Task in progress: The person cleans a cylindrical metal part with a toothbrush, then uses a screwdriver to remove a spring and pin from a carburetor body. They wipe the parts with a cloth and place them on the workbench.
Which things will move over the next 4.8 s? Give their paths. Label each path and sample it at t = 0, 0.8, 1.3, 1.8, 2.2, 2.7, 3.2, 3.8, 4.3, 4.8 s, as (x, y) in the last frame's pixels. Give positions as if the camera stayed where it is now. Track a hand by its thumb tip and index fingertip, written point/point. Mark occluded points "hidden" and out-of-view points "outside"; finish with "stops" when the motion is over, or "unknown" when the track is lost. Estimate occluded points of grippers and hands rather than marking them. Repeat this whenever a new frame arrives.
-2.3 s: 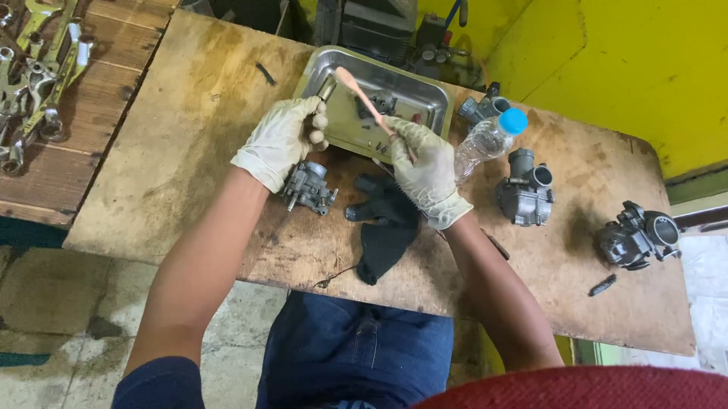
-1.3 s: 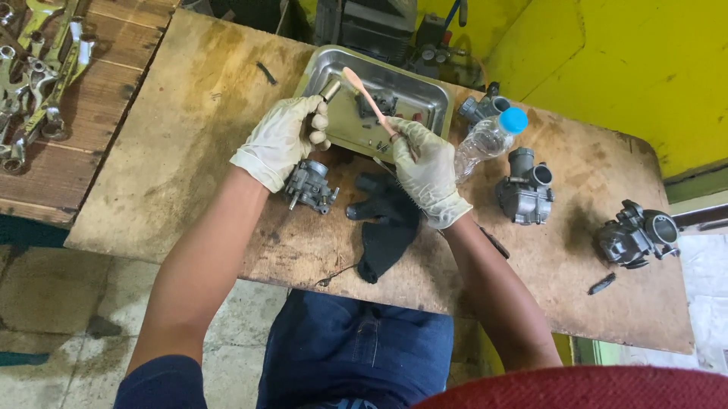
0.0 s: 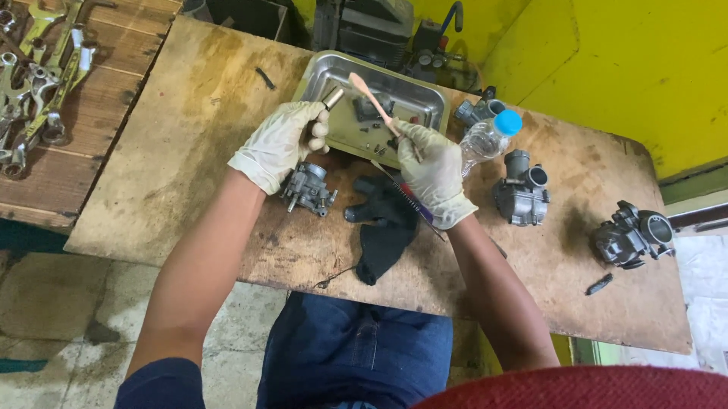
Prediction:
pink toothbrush: (378, 107) (356, 132) (355, 125) (370, 103) (352, 117) (362, 134) (380, 103) (380, 108) (361, 124) (376, 114)
right hand: (404, 140)/(394, 124) (376, 148)/(372, 140) (363, 143)/(385, 127) (399, 139)/(384, 121) (383, 156)/(371, 141) (385, 156)/(377, 145) (403, 138)/(392, 120) (407, 144)/(397, 127) (397, 156)/(384, 143) (406, 149)/(396, 133)

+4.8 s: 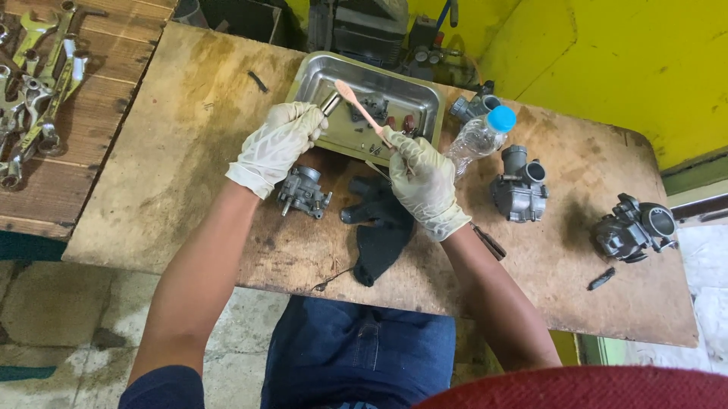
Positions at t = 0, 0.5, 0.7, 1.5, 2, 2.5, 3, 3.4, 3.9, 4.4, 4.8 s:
pink toothbrush: (365, 115) (371, 110) (369, 133) stops
cylindrical metal slide: (330, 105) (333, 105) (335, 105) (346, 118) (356, 160) (365, 167) (365, 169) (365, 158) (365, 169) (375, 166) (392, 187)
left hand: (323, 109)/(323, 128) (327, 107)/(325, 129) (327, 111)/(327, 131) (333, 122)/(329, 148) (352, 156)/(335, 177) (346, 167)/(338, 178) (344, 169)/(340, 179) (350, 159)/(351, 169) (370, 159)/(377, 168) (365, 166)/(372, 156) (374, 184)/(378, 174)
right hand: (399, 149)/(388, 133) (400, 145)/(389, 129) (391, 159)/(384, 142) (389, 157)/(386, 138) (361, 166)/(352, 144) (355, 175)/(350, 153) (354, 170)/(350, 156) (353, 166)/(356, 138) (346, 170)/(347, 157) (359, 166)/(364, 143) (383, 188)/(389, 165)

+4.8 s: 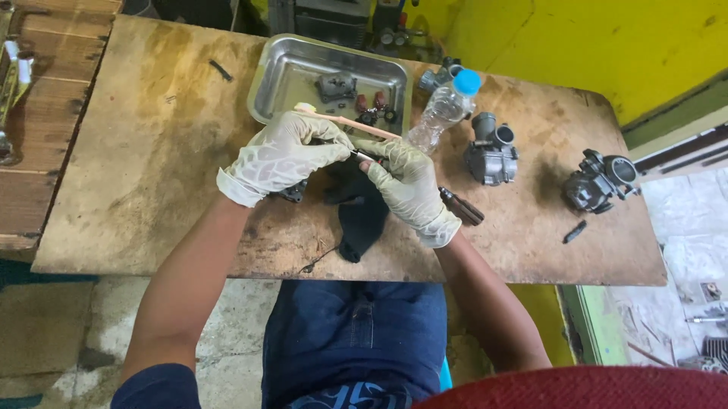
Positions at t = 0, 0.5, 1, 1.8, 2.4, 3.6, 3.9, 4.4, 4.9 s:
cylindrical metal slide: (365, 157) (381, 180) (394, 191) (414, 226) (413, 219) (403, 223) (399, 225) (406, 223) (410, 229)
purple and red screwdriver: hidden hidden hidden (400, 177) (400, 177) (467, 185) (462, 198) (457, 201) (466, 205)
left hand: (347, 155)/(351, 146) (365, 177)/(367, 165) (380, 179)/(385, 170) (394, 204)/(399, 196) (401, 222)/(401, 207) (397, 230)/(396, 214) (400, 231)/(398, 218) (400, 235)/(404, 216) (404, 238)/(404, 222)
right hand: (357, 158)/(360, 135) (367, 186)/(371, 166) (393, 190)/(393, 171) (403, 228)/(405, 209) (421, 222)/(418, 208) (439, 208)/(460, 178) (435, 211)/(455, 192) (429, 213)/(451, 198) (429, 210)/(466, 187)

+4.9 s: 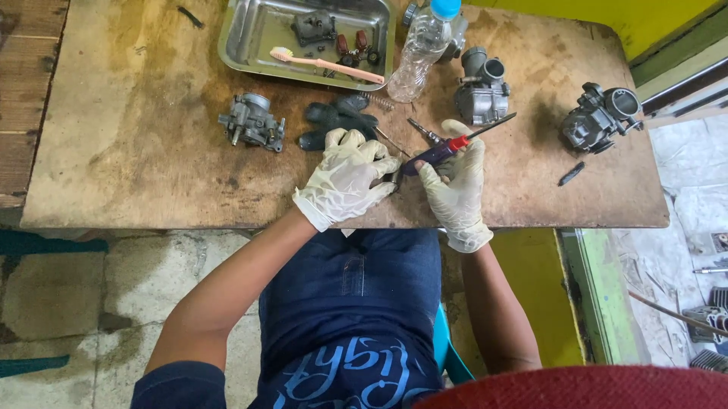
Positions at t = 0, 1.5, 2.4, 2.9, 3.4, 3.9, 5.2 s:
cylindrical metal slide: (397, 178) (396, 180) (395, 179) (395, 180) (396, 168) (393, 162) (274, 121)
purple and red screwdriver: (450, 147) (455, 151) (461, 174) (460, 154) (433, 161) (422, 165) hidden
left hand: (390, 188)/(390, 172) (391, 196)/(393, 173) (390, 193)/(394, 174) (386, 193)/(389, 173) (394, 187)/(393, 158) (391, 178)/(391, 146) (294, 136)/(256, 102)
right hand: (413, 154)/(451, 128) (423, 156)/(452, 136) (419, 169)/(446, 152) (431, 146)/(457, 136) (427, 181)/(434, 148) (416, 171)/(425, 155) (392, 109)/(398, 110)

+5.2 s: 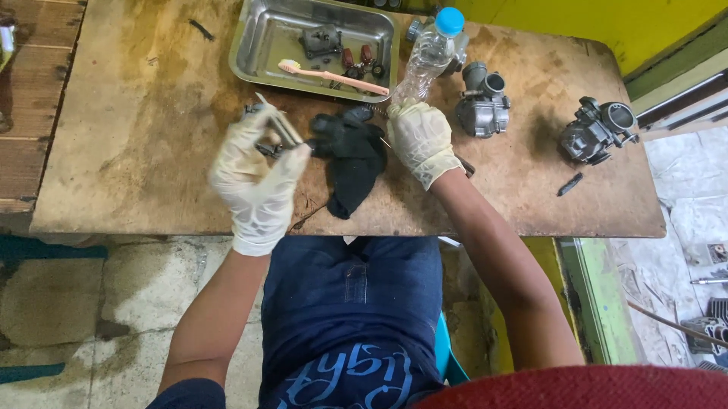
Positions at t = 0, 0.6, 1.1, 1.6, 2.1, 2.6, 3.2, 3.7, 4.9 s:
cylindrical metal slide: (286, 130) (195, 78) (211, 83) (233, 89) (238, 91) (270, 111) (326, 147) (319, 148) (306, 171)
metal coil spring: (380, 110) (353, 134) (307, 145) (295, 146) (295, 139) hidden hidden hidden hidden
left hand: (305, 145)/(269, 111) (220, 88)/(183, 68) (234, 95)/(202, 74) (257, 101)/(229, 75) (270, 106)/(235, 77) (290, 119)/(259, 93) (253, 120)/(221, 86) (244, 121)/(232, 100) (232, 121)/(226, 97)
right hand: (395, 119)/(401, 121) (373, 134)/(366, 127) (321, 149)/(324, 141) (307, 147)/(308, 141) (306, 149)/(299, 131) (267, 118)/(276, 89) (338, 151)/(335, 133) (328, 159)/(328, 145) (322, 176)/(316, 161)

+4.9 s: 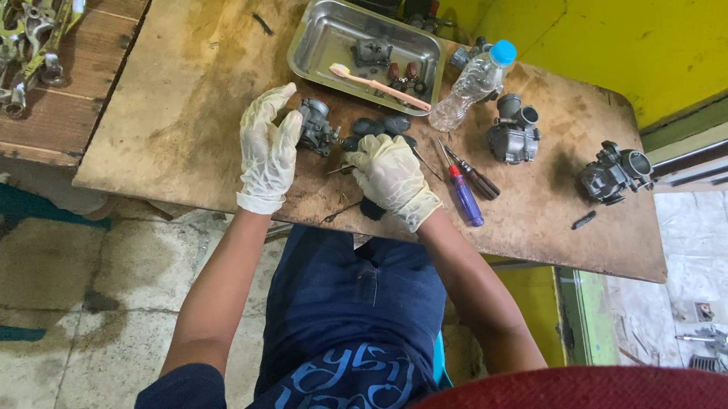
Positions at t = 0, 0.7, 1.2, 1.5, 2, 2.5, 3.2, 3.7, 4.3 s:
left hand: (297, 110)/(294, 88) (302, 115)/(295, 94) (304, 118)/(295, 98) (305, 119)/(295, 96) (305, 120)/(297, 96) (299, 115)/(295, 102) (293, 110)/(293, 102) (287, 101)/(289, 99) (285, 99)/(284, 102)
right hand: (355, 177)/(353, 161) (368, 155)/(374, 144) (381, 181)/(386, 169) (379, 163)/(378, 165) (372, 98)/(360, 139) (370, 85)/(350, 125) (336, 135)/(338, 175) (310, 184)/(335, 180) (308, 181)/(333, 179)

